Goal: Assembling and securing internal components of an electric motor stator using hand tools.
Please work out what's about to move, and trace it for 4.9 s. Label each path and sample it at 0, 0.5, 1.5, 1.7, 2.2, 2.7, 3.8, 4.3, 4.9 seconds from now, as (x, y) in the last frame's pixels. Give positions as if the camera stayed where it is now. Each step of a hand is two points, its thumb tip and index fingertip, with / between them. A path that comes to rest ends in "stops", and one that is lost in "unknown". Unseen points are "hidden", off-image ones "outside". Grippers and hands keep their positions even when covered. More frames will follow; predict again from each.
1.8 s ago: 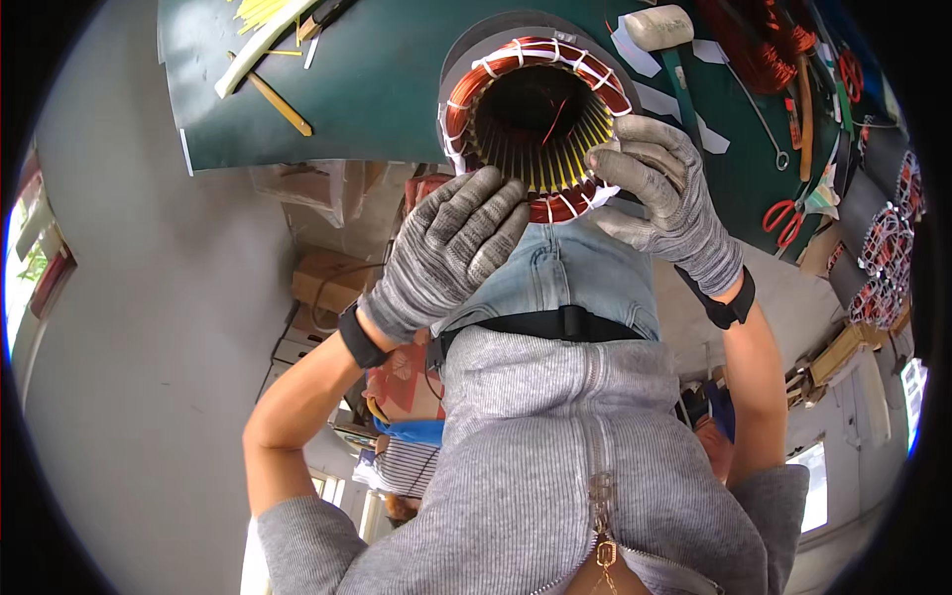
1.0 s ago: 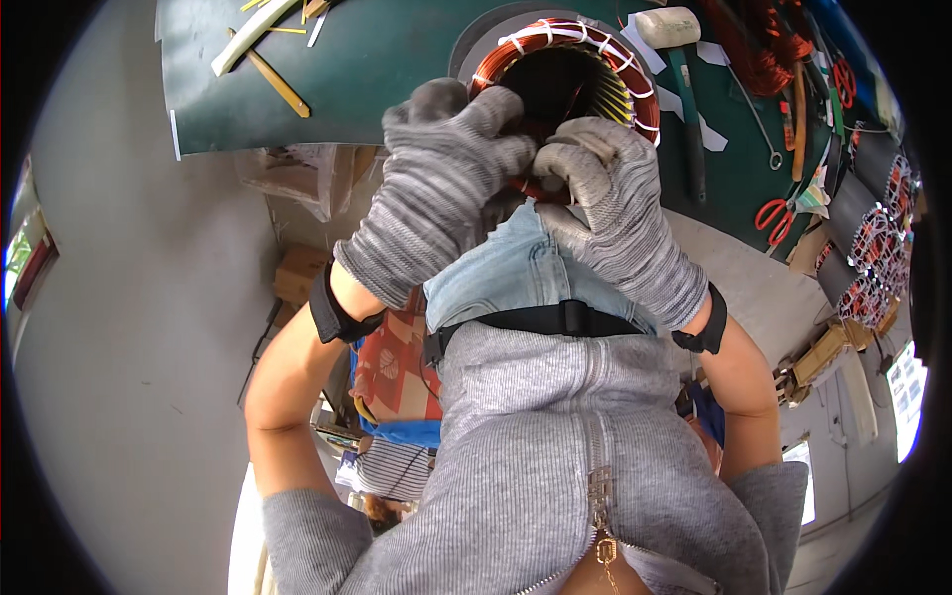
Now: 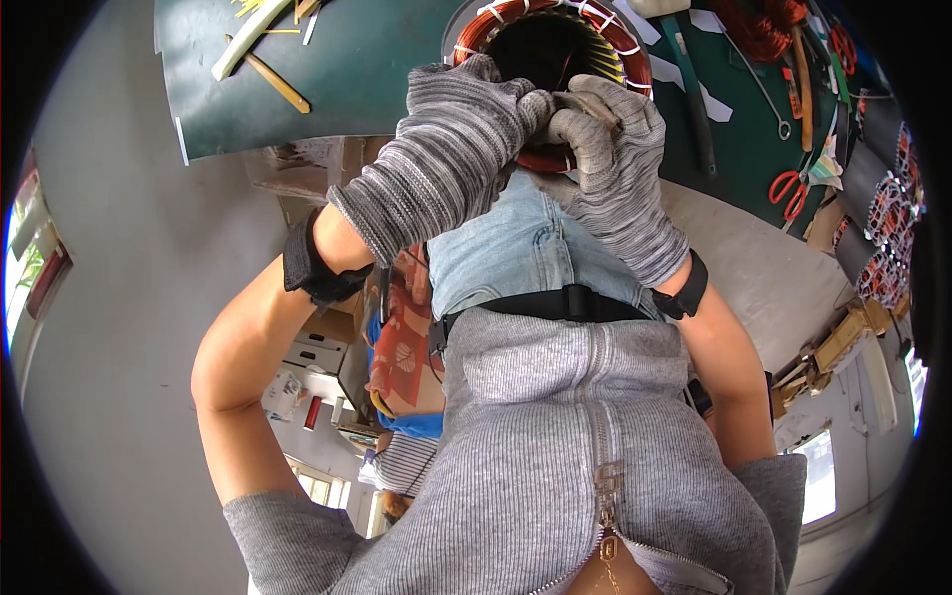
white mallet with green handle: (686, 65) (686, 65) (686, 65) (686, 65) (686, 65) (679, 53) hidden (645, 123) hidden
left hand: (505, 144)/(535, 107) (506, 146)/(536, 105) (521, 184)/(549, 148) (546, 185)/(557, 152) (550, 175)/(557, 153) (534, 141)/(527, 103) (494, 94)/(494, 68) (487, 61)/(491, 33) (512, 105)/(504, 76)
right hand: (529, 164)/(548, 121) (528, 167)/(550, 122) (561, 172)/(545, 112) (569, 164)/(535, 99) (568, 174)/(542, 116) (692, 127)/(712, 99) unknown

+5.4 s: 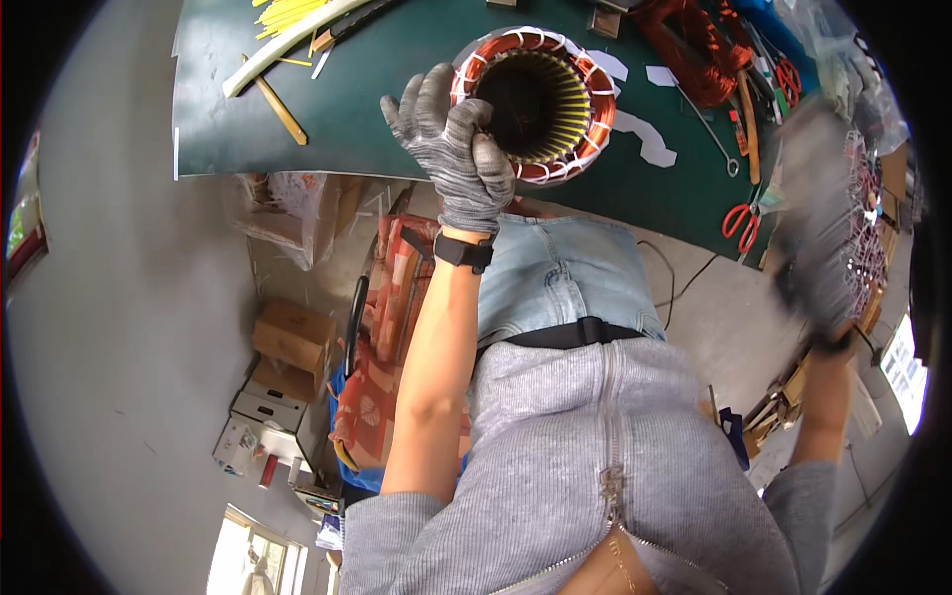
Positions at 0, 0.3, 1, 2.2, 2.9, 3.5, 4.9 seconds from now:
white mallet with green handle: hidden hidden (759, 75) (622, 139) (616, 149) (611, 156) (685, 118)
left hand: (489, 130)/(485, 107) (487, 126)/(487, 102) (494, 103)/(499, 82) (495, 91)/(494, 55) (484, 119)/(491, 100) (482, 100)/(483, 80) (467, 123)/(442, 62)

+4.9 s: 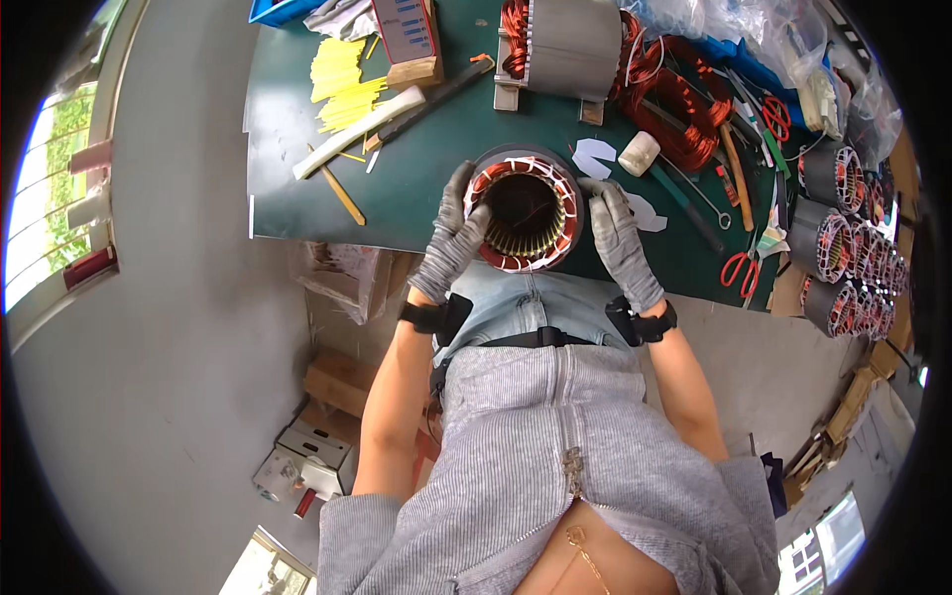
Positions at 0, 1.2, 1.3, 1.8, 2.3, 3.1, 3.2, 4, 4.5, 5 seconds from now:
copper-wound motor stator: (524, 208) (477, 183) (473, 183) (471, 185) (528, 199) (526, 203) (527, 206) (529, 207) (523, 208) (528, 215)
left hand: (482, 217)/(462, 169) (481, 213)/(463, 182) (467, 205)/(452, 177) (452, 225)/(449, 181) (559, 268)/(561, 221) (508, 214)/(493, 160) (491, 212)/(465, 156) (490, 214)/(479, 170) (477, 205)/(489, 156) (455, 198)/(456, 166)
right hand: (597, 207)/(589, 193) (553, 220)/(559, 210) (546, 221)/(547, 215) (543, 216)/(552, 207) (601, 216)/(597, 216) (605, 216)/(596, 212) (612, 217)/(602, 213) (630, 228)/(626, 222) (735, 202)/(746, 189) (714, 200)/(717, 188)

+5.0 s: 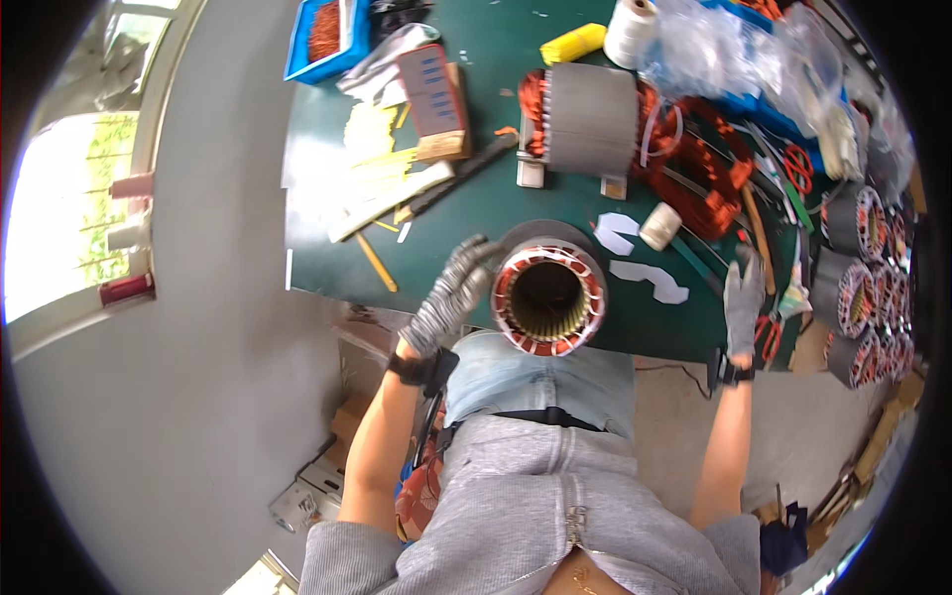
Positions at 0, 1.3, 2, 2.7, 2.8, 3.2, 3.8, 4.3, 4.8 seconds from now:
long white plastic stick: (391, 199) (650, 278) (594, 300) (677, 283) (589, 290) (646, 290) (601, 283) (653, 256) (610, 256)
left hand: (480, 276)/(482, 244) (552, 346)/(556, 316) (584, 331)/(570, 295) (572, 308)/(564, 272) (570, 314)/(566, 276) (567, 316)/(567, 282) (552, 334)/(572, 305) (555, 318)/(572, 292) (551, 333)/(566, 300)
right hand: (735, 266)/(739, 253) (641, 332)/(633, 322) (626, 338)/(627, 322) (640, 316)/(631, 319) (624, 325)/(621, 325) (629, 325)/(616, 332) (634, 315)/(628, 311) (639, 302)/(632, 308) (628, 293)/(625, 293)

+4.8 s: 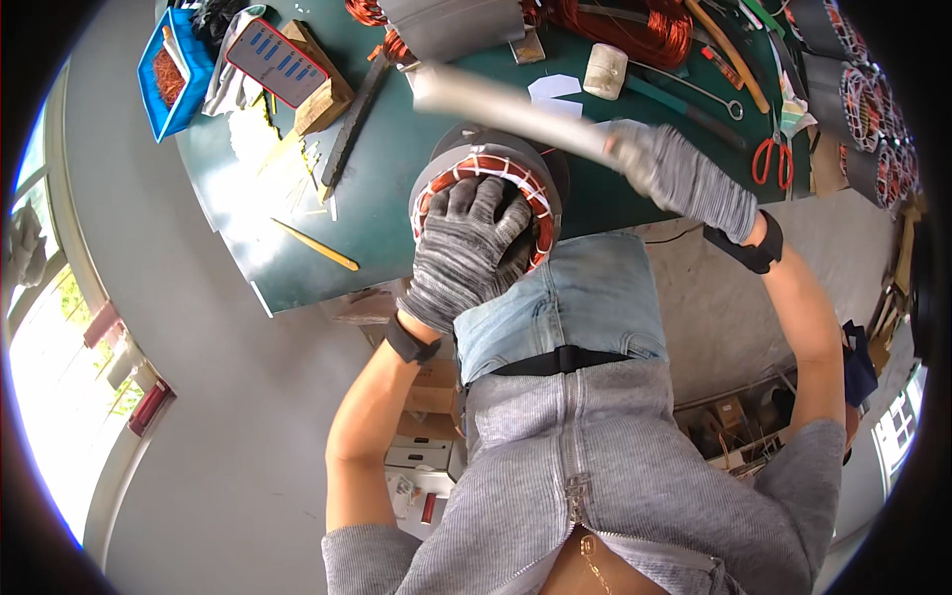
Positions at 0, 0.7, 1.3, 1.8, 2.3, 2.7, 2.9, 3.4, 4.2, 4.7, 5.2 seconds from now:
copper-wound motor stator: (485, 205) (484, 194) (436, 172) (544, 182) (496, 210) (496, 210) (492, 211) (489, 206) (494, 213) stops
long white plastic stick: (558, 129) (706, 88) (719, 111) stops
left hand: (523, 248)/(524, 203) (549, 233)/(523, 222) (425, 168)/(418, 169) (450, 183)/(446, 186) (495, 230)/(498, 202) (478, 204)/(494, 218) (421, 322)/(446, 323) (491, 258)/(398, 222) (288, 494)/(274, 483) (543, 341)/(533, 331) (488, 359)/(481, 349)
right hand: (595, 167)/(593, 166) (730, 140)/(738, 132) (520, 198)/(504, 175) (476, 246)/(493, 222) (674, 201)/(658, 193) (646, 234)/(643, 200) (521, 200)/(513, 135) (514, 191)/(496, 136) (772, 94)/(761, 87) (725, 106)/(726, 85) (733, 84)/(735, 69)

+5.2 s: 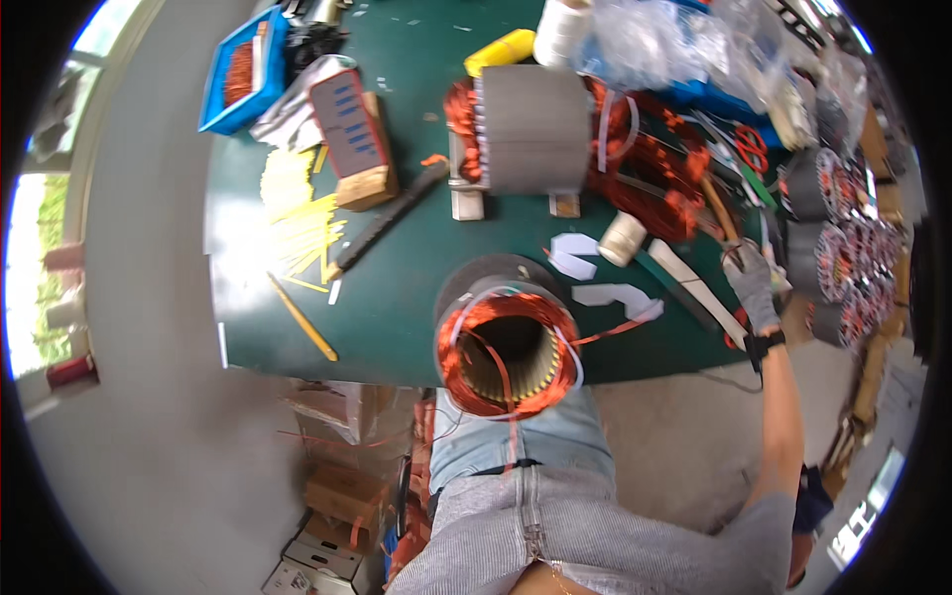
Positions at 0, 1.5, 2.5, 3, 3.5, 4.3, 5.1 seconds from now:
copper-wound motor stator: (507, 347) (522, 376) (538, 405) (549, 400) (529, 376) (540, 385) (503, 371)
thin metal rod: hidden (657, 322) (629, 347) (659, 333) (496, 370) (592, 398) (598, 352)
flat dark green plastic piece: hidden (562, 374) (484, 407) (532, 382) (466, 378) (522, 369) hidden
left hand: (430, 486)/(424, 475) (494, 384)/(486, 357) (472, 414)/(478, 419) (507, 391)/(516, 395) (480, 376)/(471, 352) (500, 378)/(511, 379) (538, 382)/(554, 376)
right hand: (722, 257)/(726, 243) (597, 365)/(611, 360) (599, 381)/(603, 359) (650, 382)/(644, 373) (534, 363)/(554, 350) (637, 421)/(636, 414) (632, 379)/(628, 365)

